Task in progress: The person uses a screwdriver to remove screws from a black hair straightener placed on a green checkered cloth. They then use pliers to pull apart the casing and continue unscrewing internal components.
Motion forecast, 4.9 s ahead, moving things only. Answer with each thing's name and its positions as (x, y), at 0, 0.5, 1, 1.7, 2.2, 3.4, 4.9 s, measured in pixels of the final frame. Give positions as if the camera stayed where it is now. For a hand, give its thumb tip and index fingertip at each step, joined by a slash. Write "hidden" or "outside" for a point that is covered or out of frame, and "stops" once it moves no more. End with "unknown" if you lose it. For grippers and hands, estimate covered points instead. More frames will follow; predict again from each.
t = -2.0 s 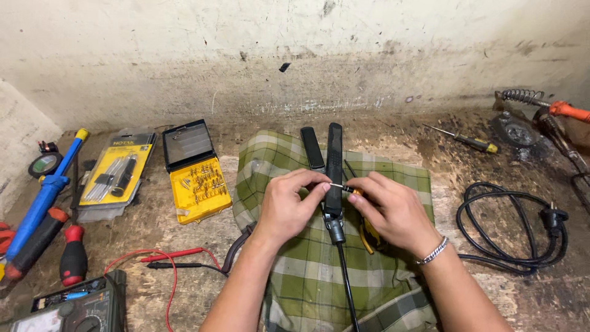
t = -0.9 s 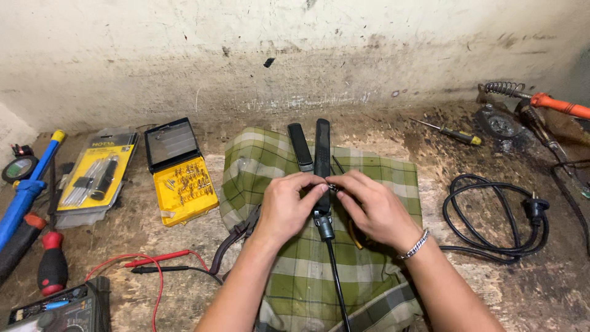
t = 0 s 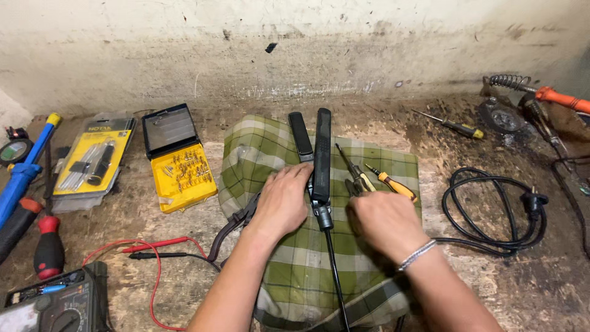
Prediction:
yellow-handled pliers: (353, 194) (358, 195) (393, 164) (345, 216) (343, 218) (355, 200) (336, 234)
left hand: (292, 198)/(311, 170) (295, 197)/(312, 170) (294, 197)/(311, 169) (304, 203)/(310, 168) (310, 204)/(310, 168) (284, 193)/(291, 197) (286, 172)/(286, 147)
right hand: (361, 215)/(363, 220) (369, 181)/(365, 172) (397, 154)/(382, 157) (363, 231)/(361, 223) (348, 231)/(357, 227) (363, 198)/(360, 192) (364, 197)/(364, 196)

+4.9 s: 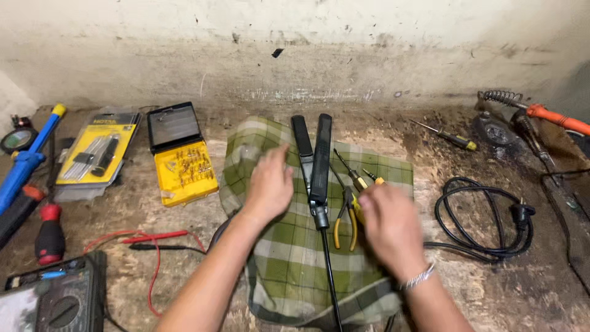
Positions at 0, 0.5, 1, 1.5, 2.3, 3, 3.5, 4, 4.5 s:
black hair straightener: (318, 171) (318, 171) (317, 171) (316, 169) (319, 163) (320, 157) stops
orange and black bit screwdriver: (378, 181) (380, 180) (347, 187) (308, 196) hidden hidden hidden (306, 196) (312, 192)
left hand: (287, 172)/(288, 147) (296, 189)/(303, 170) (305, 206)/(309, 176) (325, 241)/(310, 179) (329, 233)/(316, 180) (332, 232)/(314, 183) (334, 231)/(318, 182) (327, 231)/(315, 181) (329, 231)/(316, 181)
right hand: (362, 199)/(362, 198) (377, 187)/(369, 172) (337, 222)/(324, 212) (331, 205)/(333, 202) (307, 187)/(323, 191) (313, 199)/(312, 183) (301, 192)/(303, 179) (317, 197)/(315, 181) (314, 194)/(316, 177)

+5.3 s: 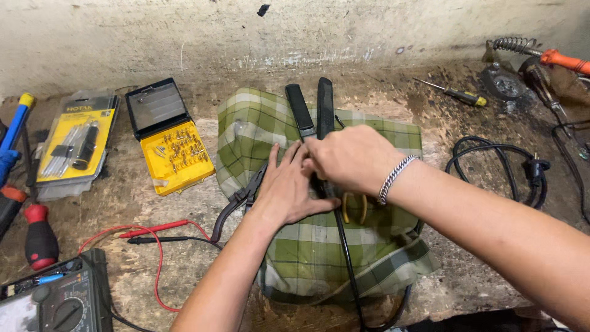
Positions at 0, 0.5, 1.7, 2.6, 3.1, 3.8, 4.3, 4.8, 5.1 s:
black hair straightener: (324, 129) (322, 130) (323, 139) (324, 136) (325, 133) (326, 137) (324, 140) (330, 142) (325, 147)
orange and black bit screwdriver: hidden hidden hidden (325, 171) (333, 163) (338, 172) (367, 164) (344, 156) (349, 156)
left hand: (339, 207)/(318, 158) (341, 205)/(318, 153) (347, 208)/(318, 147) (348, 202)/(323, 151) (348, 204)/(322, 146) (347, 205)/(320, 147) (348, 209)/(318, 146) (355, 209)/(325, 157) (316, 179)/(331, 155)
right hand: (315, 161)/(321, 150) (311, 169)/(312, 157) (330, 181)/(340, 185) (313, 153)/(329, 155) (327, 171)/(327, 151) (344, 170)/(344, 168) (371, 165)/(354, 146) (325, 160)/(337, 139) (332, 163)/(342, 144)

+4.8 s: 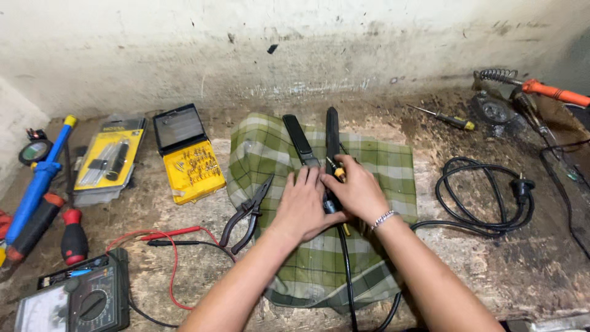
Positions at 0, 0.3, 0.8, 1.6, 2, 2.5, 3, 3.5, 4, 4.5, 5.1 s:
black hair straightener: (327, 160) (324, 165) (322, 168) (311, 191) (328, 186) (334, 184) (334, 191) (334, 191) (325, 188) (319, 188) (309, 185)
orange and black bit screwdriver: (339, 172) (344, 173) (359, 168) (349, 188) (361, 163) (361, 159) (377, 177) (361, 156) (344, 211) (329, 208) hidden
dark-handled long-nose pliers: (249, 208) (249, 208) (249, 208) (249, 208) (249, 208) (249, 208) (257, 199) (204, 231) stops
left hand: (348, 220)/(323, 173) (314, 193)/(328, 171) (320, 196)/(329, 181) (329, 231)/(316, 209) (356, 216)/(338, 201) (368, 215)/(353, 196) (262, 221)/(253, 206) (310, 207)/(300, 178) (321, 220)/(316, 197) (317, 221)/(314, 199) (322, 219)/(308, 200)
right hand: (322, 176)/(334, 158) (328, 178)/(339, 163) (340, 180)/(344, 160) (343, 205)/(348, 186) (364, 182)/(365, 163) (364, 174)/(366, 157) (363, 194)/(375, 180) (356, 173)/(364, 157) (342, 219)/(327, 197) (333, 212)/(333, 211) (306, 196)/(312, 187)

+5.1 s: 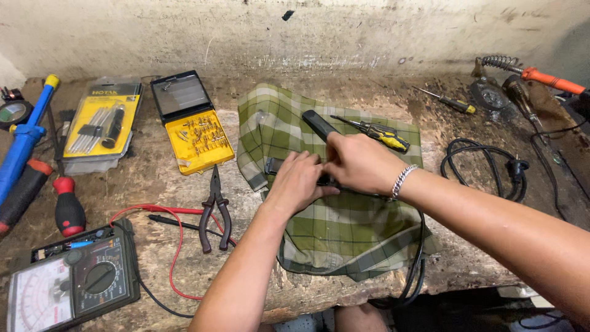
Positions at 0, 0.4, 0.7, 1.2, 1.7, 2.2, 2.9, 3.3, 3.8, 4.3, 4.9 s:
black hair straightener: (324, 159) (323, 153) (327, 158) (328, 160) (331, 160) (326, 155) (322, 153) (322, 154) (321, 145) (322, 147) (328, 149)
left hand: (338, 193)/(322, 174) (335, 195)/(325, 179) (336, 192)/(326, 177) (339, 195)/(330, 171) (338, 191)/(321, 170) (325, 180)/(316, 174) (342, 189)/(317, 177) (340, 189)/(314, 177) (321, 171)/(312, 172) (329, 182)/(315, 165) (328, 186)/(323, 168)
right hand: (329, 166)/(333, 159) (325, 183)/(337, 176) (335, 183)/(344, 176) (339, 183)/(351, 179) (339, 184)/(350, 187) (341, 181)/(352, 186) (333, 177)/(337, 174) (327, 163)/(337, 156) (330, 152)/(342, 148) (335, 164)/(341, 152) (338, 160)/(350, 157)

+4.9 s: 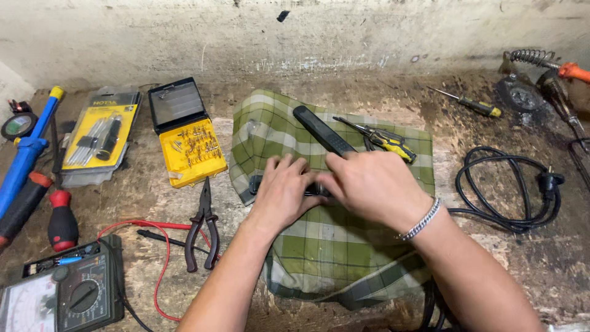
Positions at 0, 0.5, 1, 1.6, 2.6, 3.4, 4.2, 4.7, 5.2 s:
black hair straightener: (323, 161) (321, 161) (317, 158) (321, 162) (332, 168) (343, 171) (336, 168) (330, 168) (330, 168)
orange and black bit screwdriver: hidden hidden (327, 181) hidden (352, 176) (371, 165) (359, 167) (361, 162) (362, 163)
left hand: (322, 203)/(317, 183) (320, 204)/(316, 187) (320, 200)/(317, 186) (319, 200)/(318, 190) (321, 191)/(319, 184) (332, 192)/(331, 189) (330, 190)/(327, 190) (175, 91)/(169, 100) (142, 94)/(144, 97)
right hand: (326, 179)/(341, 175) (320, 180)/(332, 167) (323, 191)/(328, 174) (329, 177)/(337, 169) (354, 183)/(343, 168) (369, 171)/(355, 153) (357, 174)/(345, 157) (359, 170)/(346, 152) (362, 170)/(352, 150)

